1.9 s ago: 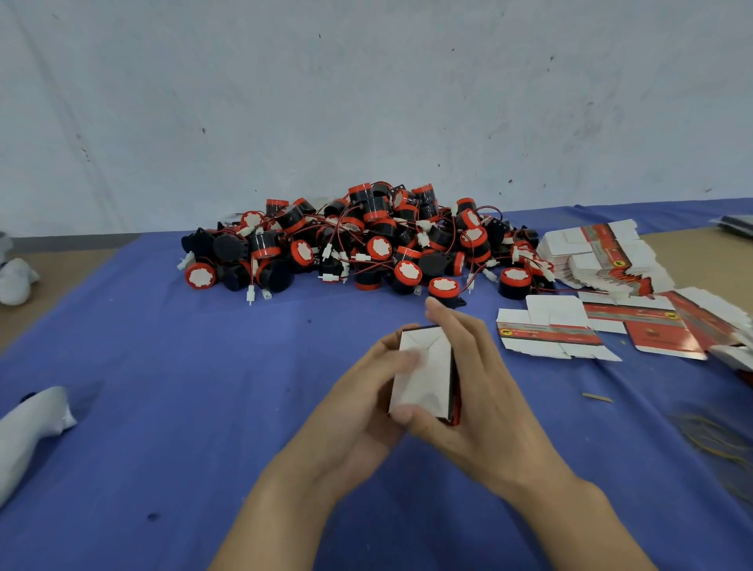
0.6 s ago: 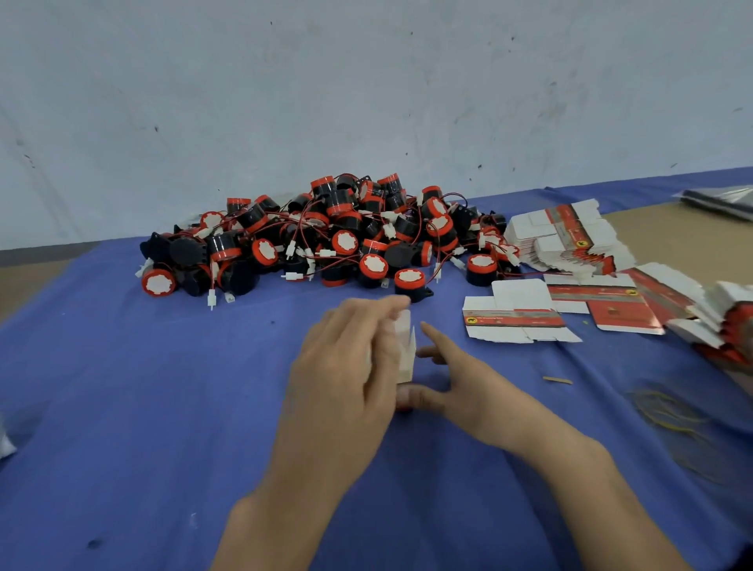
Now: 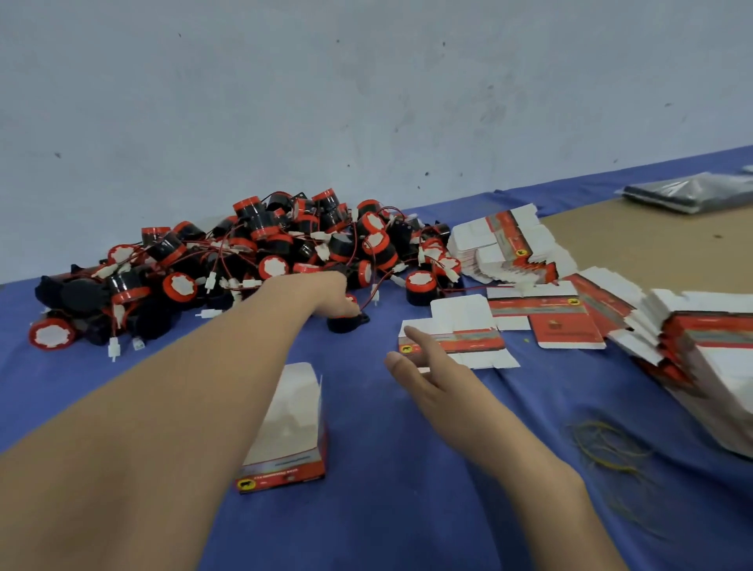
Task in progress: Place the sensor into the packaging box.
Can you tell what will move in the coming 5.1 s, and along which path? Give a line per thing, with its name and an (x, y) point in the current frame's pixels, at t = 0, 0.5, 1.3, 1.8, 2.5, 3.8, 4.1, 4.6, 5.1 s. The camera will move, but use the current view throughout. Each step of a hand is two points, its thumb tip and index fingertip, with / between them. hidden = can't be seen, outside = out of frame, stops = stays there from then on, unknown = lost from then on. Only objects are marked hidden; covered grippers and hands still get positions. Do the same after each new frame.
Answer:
red and white packaging box: (286, 438) (286, 438) (286, 438) (286, 438) (286, 438) (248, 445) (252, 449) (289, 445) (291, 451)
red and black wired sensor: (345, 314) (389, 245) (241, 399) (136, 431) (190, 386) (219, 437) (237, 449) (271, 455) (275, 463)
left hand: (357, 309)/(336, 304) (413, 267)/(372, 246) (188, 417)/(217, 392) (104, 396)/(132, 401) (197, 380)/(238, 344) (207, 411)/(219, 411) (202, 441)/(211, 408) (238, 461)/(245, 476) (232, 568)/(249, 500)
right hand: (391, 348)/(401, 321) (432, 295)/(436, 274) (252, 422)/(205, 324) (127, 467)/(170, 363) (187, 437)/(266, 340) (243, 500)/(242, 437) (249, 493)/(242, 433) (309, 417)/(292, 395) (308, 428)/(295, 416)

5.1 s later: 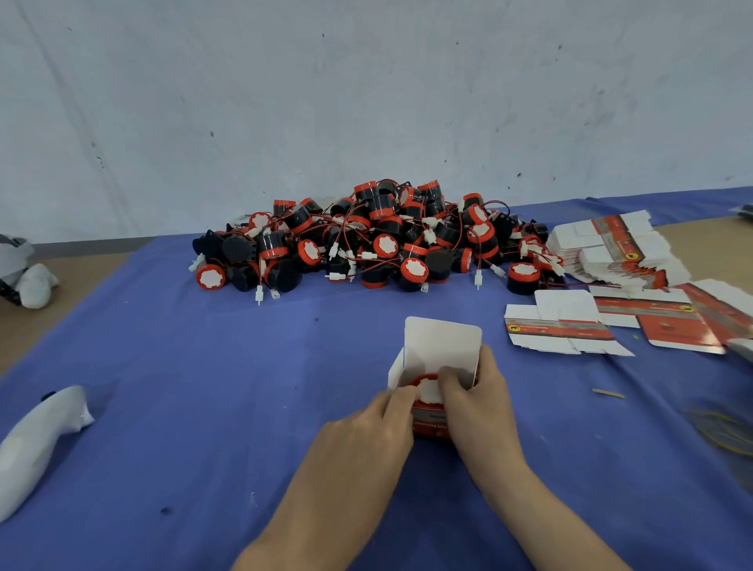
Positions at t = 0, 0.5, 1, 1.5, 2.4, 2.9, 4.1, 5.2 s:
red and white packaging box: (437, 386) (435, 389) (433, 390) (427, 389) (425, 393) (425, 395) (414, 375) (402, 394)
red and black wired sensor: (429, 391) (428, 390) (429, 390) (423, 387) (420, 394) (422, 391) hidden (401, 392)
left hand: (389, 464)/(409, 414) (400, 427)/(412, 401) (367, 401)/(405, 389) (367, 405)/(400, 399) (354, 393)/(392, 382) (368, 415)/(395, 399) (411, 390)/(417, 382) (344, 356)/(364, 350)
right hand: (449, 372)/(444, 358) (451, 367)/(448, 361) (447, 367)/(441, 357) (437, 366)/(435, 349) (437, 367)/(425, 355) (442, 372)/(424, 359) (435, 388)/(418, 375) (453, 343)/(428, 337)

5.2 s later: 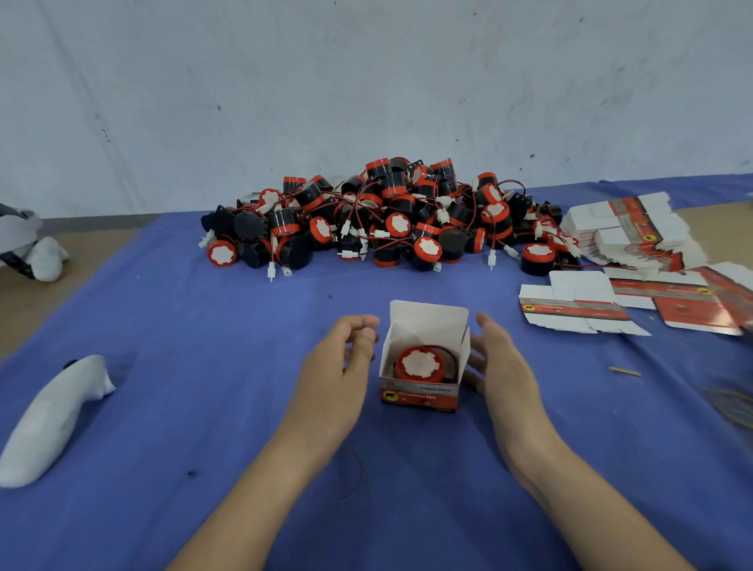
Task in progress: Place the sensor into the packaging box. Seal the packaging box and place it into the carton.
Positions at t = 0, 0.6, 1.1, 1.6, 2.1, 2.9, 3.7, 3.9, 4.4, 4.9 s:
red and white packaging box: (424, 367) (421, 369) (423, 380) (425, 390) (425, 390) (426, 390) (426, 389) (423, 354) (424, 333) (426, 329)
left hand: (366, 329)/(385, 324) (399, 339)/(392, 344) (402, 343)/(424, 328) (398, 366)/(425, 360) (422, 398)/(420, 362) (409, 386)/(418, 370) (401, 385)/(420, 363) (382, 325)/(408, 329) (393, 305)/(413, 317) (402, 312)/(422, 318)
right hand: (474, 318)/(447, 313) (456, 334)/(430, 325) (427, 356)/(423, 341) (463, 384)/(424, 349) (445, 392)/(420, 357) (448, 395)/(419, 357) (445, 380)/(420, 361) (451, 318)/(416, 329) (437, 306)/(423, 319) (444, 311)/(431, 319)

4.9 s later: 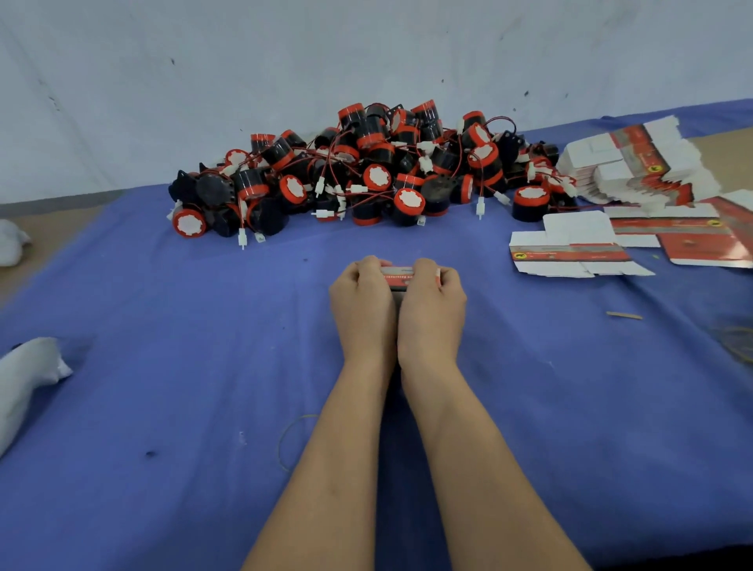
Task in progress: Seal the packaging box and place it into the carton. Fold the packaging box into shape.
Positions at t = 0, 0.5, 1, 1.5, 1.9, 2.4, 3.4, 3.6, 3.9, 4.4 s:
red and white packaging box: (398, 283) (403, 309) outside hidden hidden hidden hidden hidden hidden hidden
red and white packaging box: (574, 250) (574, 250) (574, 250) (574, 250) (574, 250) (557, 256) (450, 283) (459, 273) (461, 274) (447, 278)
left hand: (374, 267)/(396, 272) (377, 291)/(403, 302) outside outside (426, 244)/(426, 225) (401, 309)/(406, 301) (433, 304)/(452, 288) (453, 284)/(480, 255) (491, 285)/(501, 237) (504, 290)/(457, 235)
right hand: (420, 262)/(406, 272) (436, 282)/(416, 299) outside/(697, 292) outside/(696, 294) (524, 291)/(515, 265) (558, 276)/(564, 255) (492, 257)/(471, 247) (487, 212)/(546, 159) (492, 209)/(480, 214) (459, 226)/(429, 243)

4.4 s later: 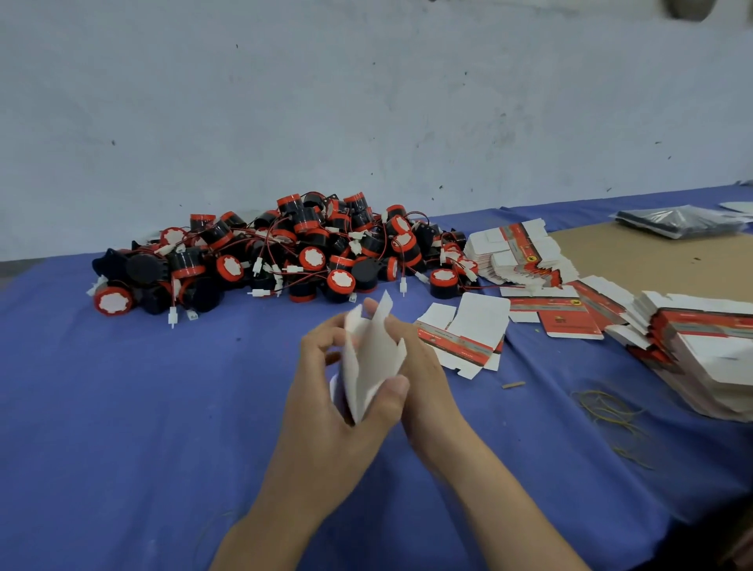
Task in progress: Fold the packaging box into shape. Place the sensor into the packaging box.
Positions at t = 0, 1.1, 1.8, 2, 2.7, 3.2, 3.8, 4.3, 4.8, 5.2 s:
red and white packaging box: (369, 357) (324, 378) (319, 385) (325, 380) (339, 366) (350, 342) (354, 366) (350, 376) stops
red and black wired sensor: (339, 285) (339, 285) (339, 285) (339, 285) (339, 285) (339, 285) (339, 285) (339, 285) (346, 263) (360, 247)
left hand: (397, 383)/(362, 337) (295, 330)/(302, 284) (305, 346)/(317, 336) (304, 326)/(323, 313) (334, 358)/(337, 320) (313, 331)/(338, 324) (353, 359)/(367, 329) (324, 280)/(316, 257) (349, 280)/(342, 246) (369, 281)/(361, 219)
right hand: (370, 322)/(345, 338) (341, 334)/(320, 342) (307, 356)/(303, 313) (322, 353)/(305, 336) (300, 383)/(329, 298) (325, 362)/(355, 284) (417, 349)/(419, 301) (443, 321)/(447, 286) (446, 309)/(450, 276) (422, 269)/(408, 248)

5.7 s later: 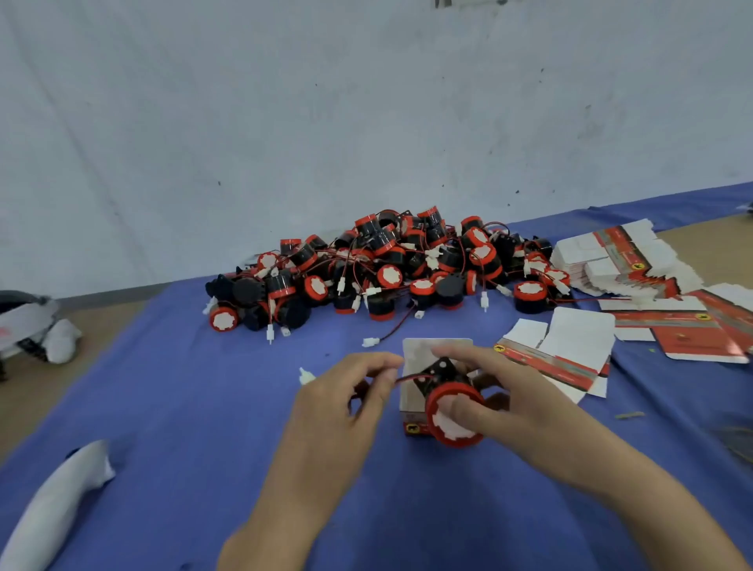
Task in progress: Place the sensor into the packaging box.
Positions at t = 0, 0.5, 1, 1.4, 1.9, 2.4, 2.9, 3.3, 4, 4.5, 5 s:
red and white packaging box: (426, 389) (426, 389) (426, 389) (426, 389) (423, 387) (400, 403) (446, 398) (444, 408) (437, 410) (438, 419) (411, 423)
red and black wired sensor: (453, 409) (448, 349) (426, 340) (393, 369) (398, 373) (394, 401) (436, 403) (432, 416) (433, 416) (434, 418) (411, 423)
left hand: (399, 380)/(411, 368) (411, 358)/(422, 339) (416, 357)/(409, 312) (365, 364)/(376, 331) (367, 365)/(373, 329) (366, 400)/(375, 380) (428, 404)/(423, 362) (430, 378)/(432, 368) (390, 423)/(426, 383) (393, 445)/(411, 402) (354, 383)/(376, 368)
right hand: (442, 398)/(432, 343) (467, 350)/(469, 319) (429, 364)/(436, 340) (485, 359)/(501, 311) (406, 423)/(436, 347) (403, 437)/(413, 360) (461, 392)/(451, 377) (440, 404)/(438, 378) (455, 390)/(446, 395) (461, 402)/(456, 405) (426, 385)/(412, 391)

